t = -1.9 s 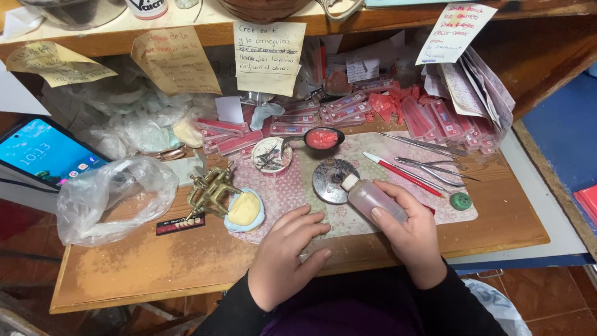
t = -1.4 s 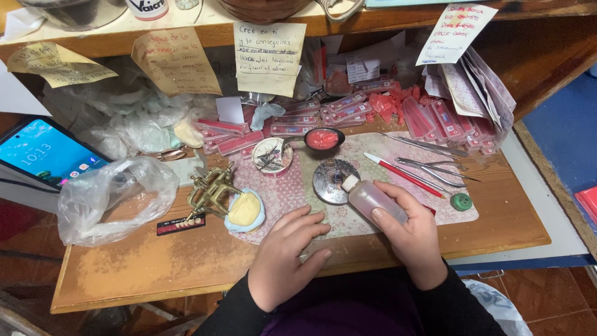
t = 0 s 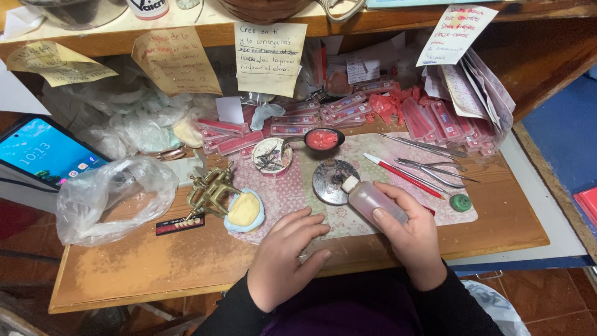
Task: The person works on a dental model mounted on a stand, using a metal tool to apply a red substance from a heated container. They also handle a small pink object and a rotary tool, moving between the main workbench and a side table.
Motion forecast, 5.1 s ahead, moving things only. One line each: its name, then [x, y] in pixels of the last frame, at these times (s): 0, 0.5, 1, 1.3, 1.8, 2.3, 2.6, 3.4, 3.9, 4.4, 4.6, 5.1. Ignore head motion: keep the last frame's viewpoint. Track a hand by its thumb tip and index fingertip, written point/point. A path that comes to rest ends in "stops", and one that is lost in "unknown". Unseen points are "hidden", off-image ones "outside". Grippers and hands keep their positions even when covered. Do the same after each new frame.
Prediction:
translucent plastic squeeze bottle: [373, 201] [373, 200] [373, 200] [373, 200] [373, 200] [415, 194] [484, 193] [515, 189] [495, 194] stops
left hand: [326, 254]/[324, 228] [325, 255]/[324, 228] [326, 255]/[324, 229] [326, 254]/[324, 228] [325, 255]/[323, 228] [328, 251]/[327, 225] [324, 247]/[323, 225] [321, 258]/[319, 236] [313, 294]/[288, 194] [268, 276]/[287, 177] [76, 332]/[118, 203] [248, 231]/[218, 194]
right hand: [376, 211]/[375, 187] [377, 211]/[375, 187] [377, 210]/[375, 187] [377, 212]/[375, 188] [377, 211]/[376, 187] [440, 207]/[423, 172] [494, 215]/[489, 174] [498, 207]/[541, 179] [341, 279]/[349, 186] [410, 243]/[351, 164] [500, 230]/[432, 167] [291, 264]/[285, 249]

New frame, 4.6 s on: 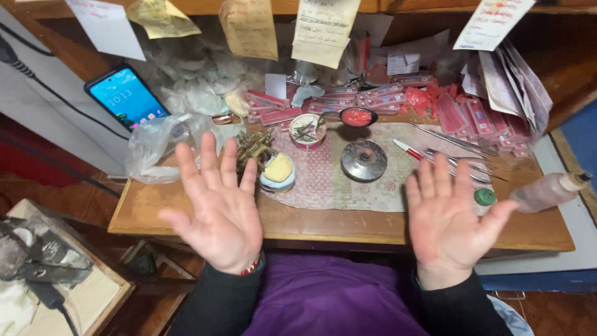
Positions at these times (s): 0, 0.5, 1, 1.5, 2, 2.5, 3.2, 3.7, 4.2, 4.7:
blue and yellow dental model on brass articulator: [268, 163] [267, 165] [293, 185] [308, 182] [313, 184] [316, 185] [316, 189] [312, 189] [315, 189] [310, 190]
small pink-red wax piece: hidden hidden [283, 200] [303, 195] [311, 199] [313, 202] [310, 207] [296, 203] [326, 193] [324, 192]
left hand: [164, 216]/[193, 137] [284, 192]/[265, 153] [296, 205]/[283, 161] [310, 210]/[293, 147] [310, 209]/[298, 148] [311, 214]/[302, 151] [309, 218]/[304, 156] [311, 210]/[298, 158] [312, 212]/[297, 164] [312, 211]/[293, 167]
right hand: [531, 207]/[469, 150] [322, 222]/[318, 209] [312, 213]/[312, 172] [329, 206]/[320, 170] [336, 207]/[319, 181] [335, 210]/[322, 176] [337, 221]/[325, 180] [330, 221]/[341, 175] [314, 223]/[349, 195] [311, 236]/[340, 190]

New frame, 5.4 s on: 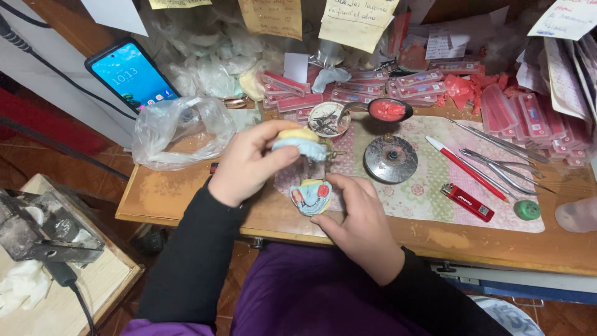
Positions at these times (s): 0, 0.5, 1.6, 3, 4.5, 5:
blue and yellow dental model on brass articulator: [305, 168] [284, 124] [314, 145] [312, 152] [306, 155] [307, 154]
thin metal wax spatula: [486, 175] [486, 175] [486, 175] [472, 163] [438, 160] [425, 157]
small pink-red wax piece: [323, 190] [301, 153] [311, 175] [315, 177] [305, 179] [305, 179]
left hand: [296, 154]/[300, 126] [274, 88]/[282, 76] [305, 126]/[316, 114] [306, 160]/[308, 116] [311, 204]/[288, 159] [306, 193]/[289, 152]
right hand: [315, 218]/[331, 179] [299, 231]/[325, 174] [485, 191]/[488, 185] [490, 169]/[488, 164] [430, 153]/[417, 147] [428, 154]/[415, 146]

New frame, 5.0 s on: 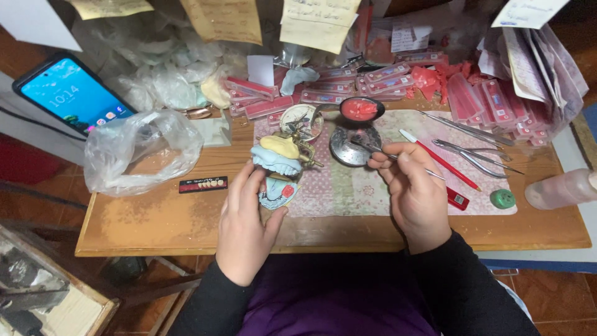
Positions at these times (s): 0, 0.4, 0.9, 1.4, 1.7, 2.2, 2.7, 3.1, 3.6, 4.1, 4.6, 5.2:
thin metal wax spatula: [401, 160] [393, 153] [392, 158] [345, 204] [313, 235] [287, 223] [283, 223] [302, 216] [390, 176] [389, 173] [388, 175] [382, 173]
left hand: [283, 210]/[260, 169] [277, 208]/[255, 169] [287, 211]/[275, 192] [278, 209]/[272, 189] [282, 206]/[274, 193] [279, 207]/[273, 193] [276, 208]/[270, 197] [280, 206]/[272, 192] [286, 206]/[276, 192] stops
right hand: [403, 156]/[390, 149] [412, 155]/[393, 144] [411, 157]/[392, 148] [362, 212]/[353, 201] [312, 239]/[307, 228] [297, 249]/[288, 233] [293, 254]/[281, 234] [327, 236]/[314, 225] [378, 167]/[373, 157] [377, 170]/[374, 160] stops

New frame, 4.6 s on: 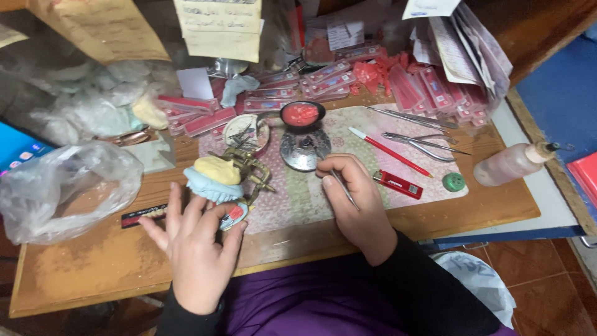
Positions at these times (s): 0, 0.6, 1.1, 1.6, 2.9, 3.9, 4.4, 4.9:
blue and yellow dental model on brass articulator: [222, 187] [236, 179] [233, 182] [233, 181] [232, 184] [224, 188] stops
thin metal wax spatula: [338, 180] [313, 187] [297, 230] [194, 260] [195, 260] [230, 258] [223, 253] [269, 247]
small pink-red wax piece: [236, 213] [236, 213] [236, 213] [236, 213] [235, 213] [205, 210] [220, 221] [274, 235]
left hand: [241, 223]/[230, 211] [241, 223]/[230, 211] [241, 225]/[228, 211] [238, 225]/[231, 213] [243, 223]/[230, 214] [201, 213]/[202, 209] [214, 223]/[217, 225] [271, 237]/[267, 236]
right hand: [327, 180]/[322, 169] [328, 178]/[322, 167] [318, 208]/[313, 192] [270, 259]/[256, 246] [272, 250]/[250, 245] [285, 240]/[268, 237] [292, 245]/[279, 239] [275, 245]/[286, 238]

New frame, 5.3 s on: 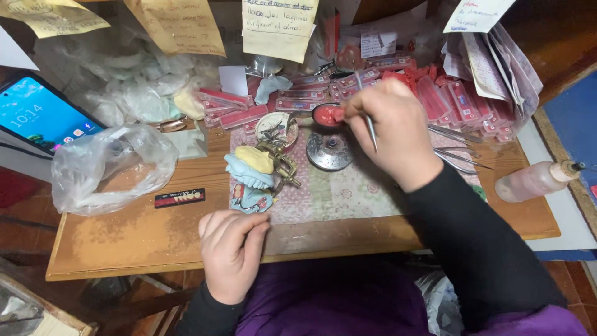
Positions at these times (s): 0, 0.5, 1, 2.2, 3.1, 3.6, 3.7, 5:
thin metal wax spatula: [367, 114] [431, 82] [446, 98] [378, 178] [369, 183] stops
left hand: [268, 225]/[264, 219] [270, 230]/[265, 224] [275, 234]/[270, 230] [177, 213]/[167, 188] [41, 302]/[26, 282] [56, 297]/[46, 279] [77, 280]/[69, 265] [205, 211]/[199, 211]
right hand: [347, 112]/[353, 113] [418, 88]/[427, 79] [427, 115]/[424, 96] [396, 190]/[394, 181] [150, 313]/[129, 251] outside outside [189, 257]/[193, 224]

